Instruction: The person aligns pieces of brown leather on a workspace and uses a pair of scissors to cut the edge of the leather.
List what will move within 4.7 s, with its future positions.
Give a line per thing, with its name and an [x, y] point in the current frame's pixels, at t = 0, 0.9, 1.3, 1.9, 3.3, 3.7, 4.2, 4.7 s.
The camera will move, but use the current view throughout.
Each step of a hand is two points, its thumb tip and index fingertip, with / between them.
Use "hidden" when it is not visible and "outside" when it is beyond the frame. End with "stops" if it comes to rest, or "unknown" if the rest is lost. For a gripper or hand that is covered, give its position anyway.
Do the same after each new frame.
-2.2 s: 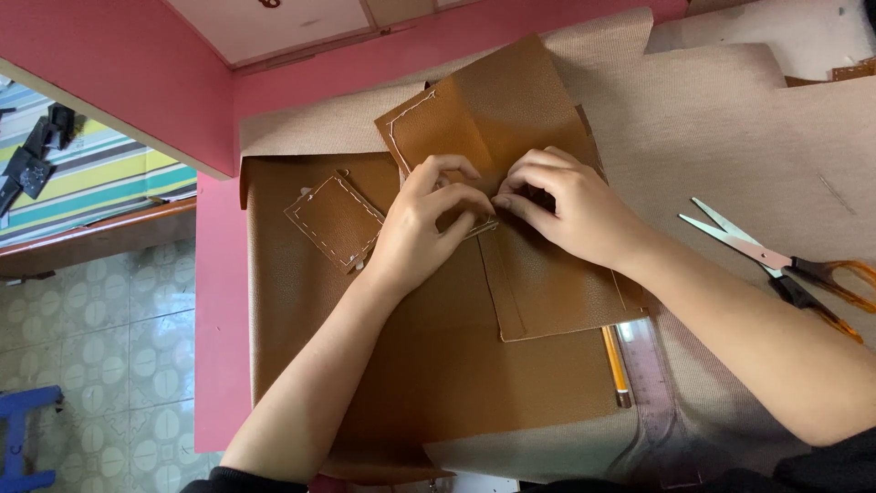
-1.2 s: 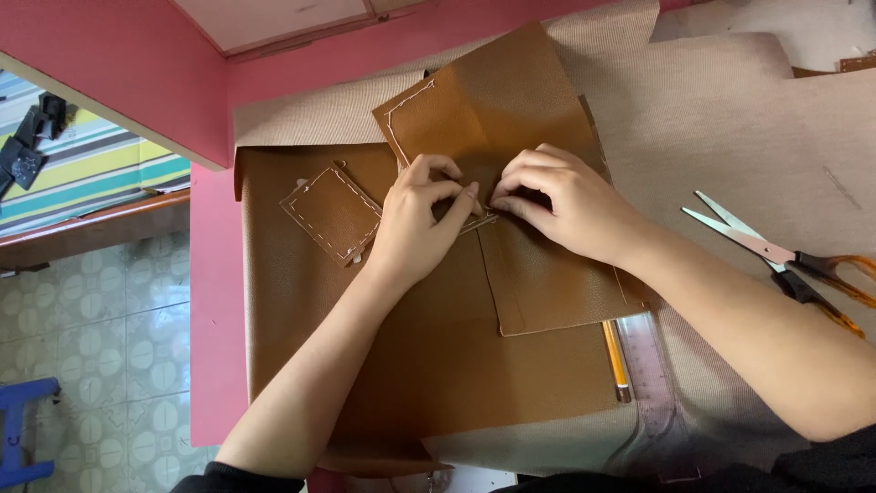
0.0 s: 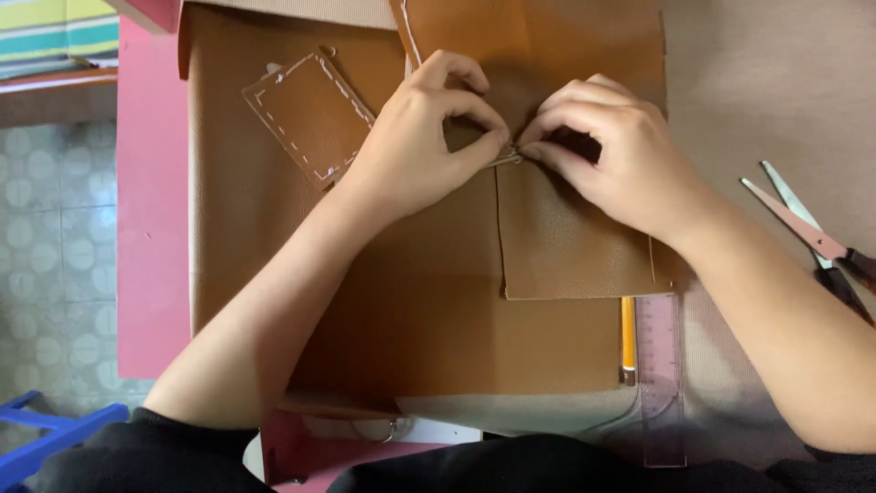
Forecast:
orange-handled scissors: [834, 252] [834, 252] [834, 252] [834, 252] [639, 227] [644, 213] [647, 195] [655, 187]
left hand: [501, 133]/[505, 139] [514, 144]/[507, 138] [504, 137]/[496, 133] [507, 142]/[501, 135] [513, 139]/[509, 134] [513, 140]/[507, 134] [510, 134]/[506, 134] [501, 134]/[526, 107]
right hand: [524, 144]/[527, 146] [532, 131]/[539, 122] outside [833, 402]/outside [662, 296]/[701, 254] [666, 279]/[708, 236] [679, 270]/[696, 224] [682, 237]/[688, 220]

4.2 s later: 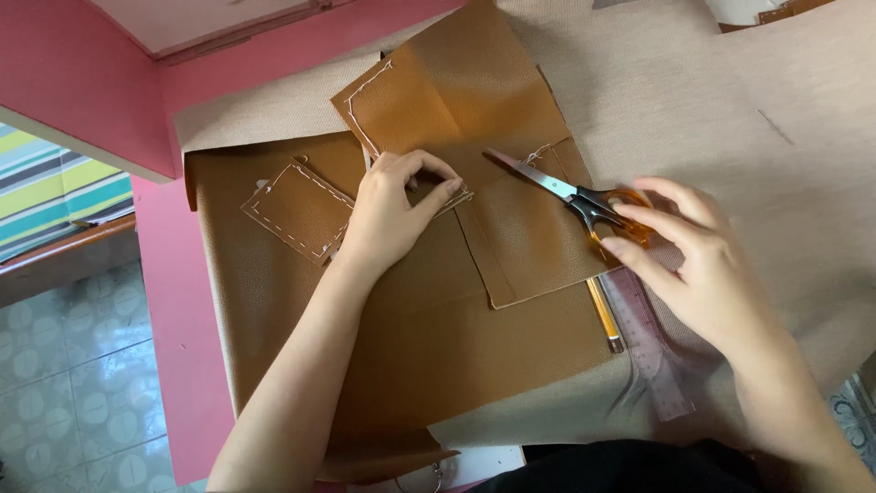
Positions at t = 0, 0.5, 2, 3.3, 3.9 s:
orange-handled scissors: [578, 199] [584, 190] [552, 272] [551, 263] [564, 251]
left hand: [455, 183]/[452, 184] [447, 186]/[459, 161] [447, 192]/[446, 166] stops
right hand: [617, 247]/[617, 209] [612, 222]/[612, 207] [562, 304]/[560, 337] [558, 293]/[556, 325] [568, 283]/[567, 312]

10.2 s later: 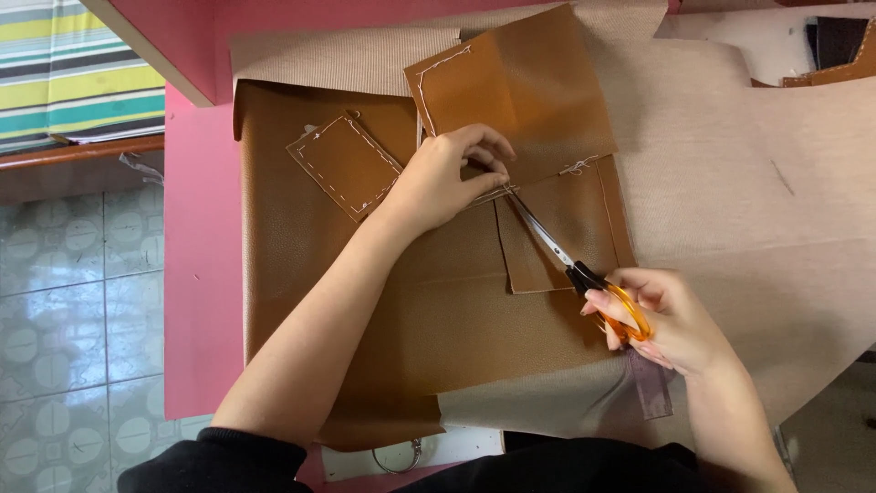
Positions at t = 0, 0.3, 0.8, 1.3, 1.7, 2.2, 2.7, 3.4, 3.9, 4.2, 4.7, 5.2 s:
orange-handled scissors: [576, 271] [578, 267] [580, 268] [582, 263] [576, 270] [576, 269] [580, 270] [575, 263] [584, 249] [589, 236] [596, 231] [598, 229]
right hand: [591, 295]/[589, 315] [593, 293]/[590, 310] [595, 293]/[593, 315] [594, 290]/[593, 305] [590, 296]/[594, 314] [589, 297]/[597, 316] [591, 297]/[602, 315] [582, 289]/[593, 310] [604, 270]/[599, 294] [617, 254]/[609, 280] [629, 241]/[616, 273] [632, 238]/[617, 271]

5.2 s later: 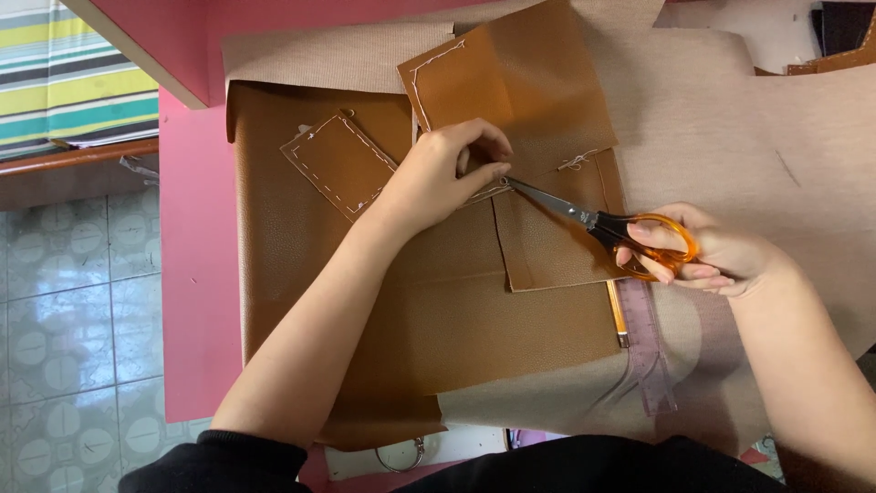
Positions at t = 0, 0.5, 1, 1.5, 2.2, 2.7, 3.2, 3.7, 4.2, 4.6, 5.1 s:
orange-handled scissors: [598, 223] [598, 223] [598, 224] [596, 223] [593, 229] [593, 229] [642, 198] [639, 180] [657, 172] stops
left hand: [501, 171]/[506, 157] [499, 181]/[494, 180] [502, 175]/[497, 175] [501, 177]/[499, 180] [503, 178]/[501, 178] [506, 179]/[503, 175] [502, 178]/[501, 181] [503, 178]/[501, 182] [505, 174]/[504, 176] stops
right hand: [633, 232]/[619, 266] [632, 231]/[621, 265] [631, 232]/[619, 264] [628, 234]/[618, 266] [626, 235]/[614, 272] [630, 238]/[610, 273] [665, 242]/[663, 241] [674, 202]/[679, 181] [534, 154]/[536, 150] [520, 177]/[521, 173] [511, 180]/[512, 174]

